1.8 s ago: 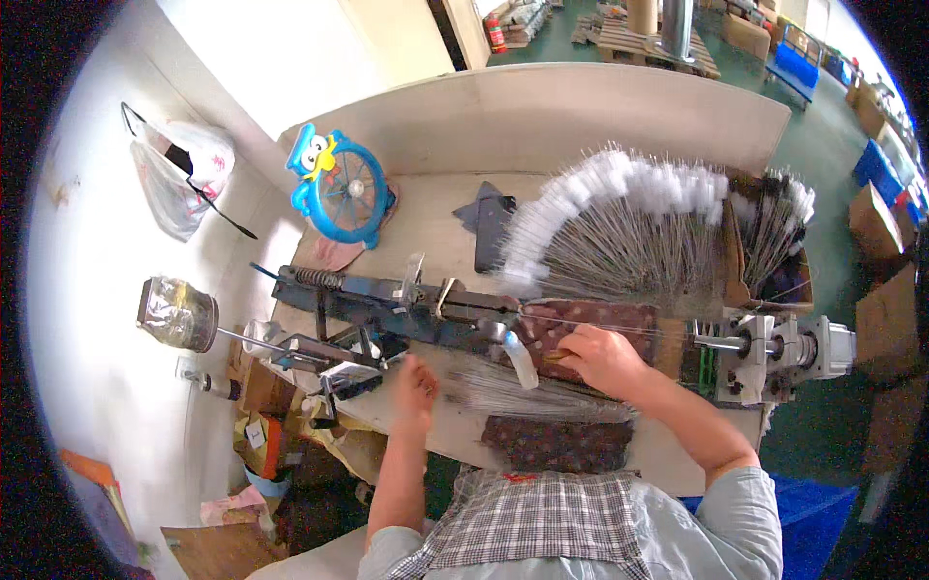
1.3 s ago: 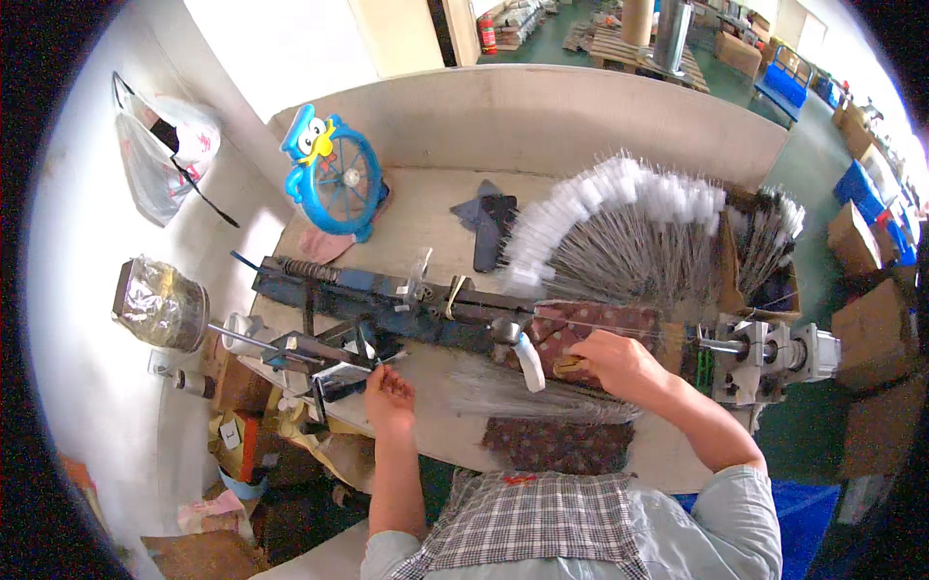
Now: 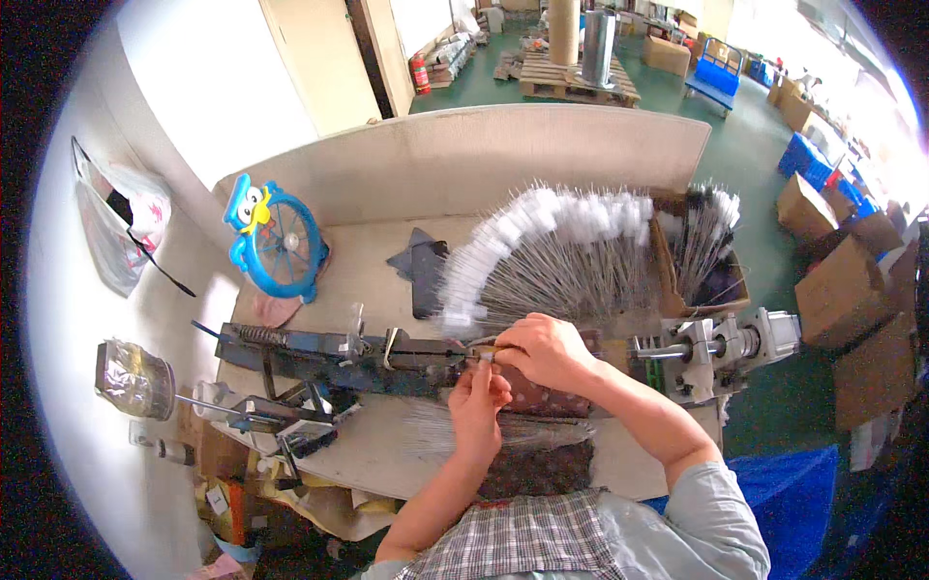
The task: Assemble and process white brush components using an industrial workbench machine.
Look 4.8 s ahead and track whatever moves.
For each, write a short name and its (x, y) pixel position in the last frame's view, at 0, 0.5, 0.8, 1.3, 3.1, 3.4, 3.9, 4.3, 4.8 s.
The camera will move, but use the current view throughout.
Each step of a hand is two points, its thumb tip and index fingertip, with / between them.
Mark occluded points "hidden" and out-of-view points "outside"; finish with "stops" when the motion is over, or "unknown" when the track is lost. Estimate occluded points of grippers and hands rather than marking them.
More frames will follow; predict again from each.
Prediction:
small brass clip tool: (488, 351) hidden hidden hidden hidden (489, 355) (495, 368) (501, 373) (501, 373)
tuft of white bristles: (483, 357) (479, 355) (485, 357) (481, 359) (487, 356) (487, 359) (498, 352) stops
left hand: (482, 364)/(494, 371) (459, 364)/(479, 364) (479, 364)/(481, 362) (476, 370)/(479, 372) (480, 364)/(484, 366) (484, 367)/(484, 359) (469, 379)/(482, 364) (319, 451)/(332, 452) (319, 456)/(330, 448)
right hand: (502, 356)/(505, 351) (487, 372)/(487, 345) (496, 376)/(489, 357) (495, 374)/(492, 355) (505, 372)/(496, 355) (528, 368)/(525, 355) (541, 380)/(542, 370) (545, 430)/(548, 425) (535, 446)/(536, 441)

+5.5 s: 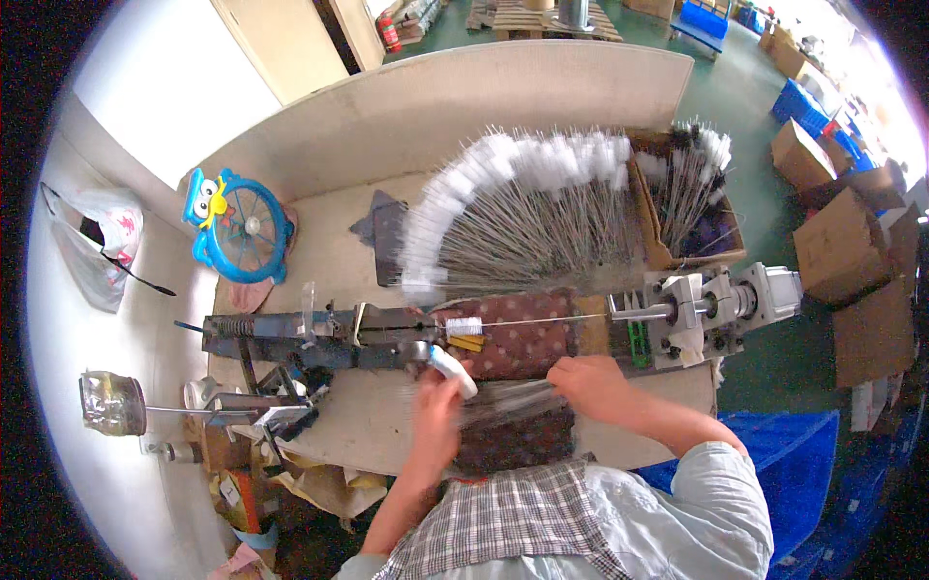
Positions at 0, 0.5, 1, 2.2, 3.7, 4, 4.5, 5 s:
white clamp lever handle: (453, 371) (362, 372) (362, 372) (362, 372) (374, 373) (450, 368) (433, 366) (437, 373)
tuft of white bristles: (463, 326) (499, 372) (456, 314) hidden hidden hidden hidden hidden
thin metal brush wire: (528, 322) (557, 343) (507, 304) hidden hidden hidden hidden hidden
thin metal brush wire: (520, 391) hidden hidden (510, 325) (538, 322) (529, 322) (513, 320) (513, 320)
left hand: (446, 382)/(442, 369) (429, 391)/(459, 408) (577, 292)/(576, 288) (497, 394)/(496, 384) (370, 372)/(398, 372) (456, 360)/(446, 376) (468, 370)/(460, 372) (288, 467)/(276, 470)
right hand: (564, 392)/(556, 383) (568, 382)/(561, 373) (580, 383)/(572, 370) (491, 338)/(492, 330) (443, 330)/(441, 325) (449, 327)/(447, 322) (483, 358)/(465, 344) (480, 355)/(471, 340)

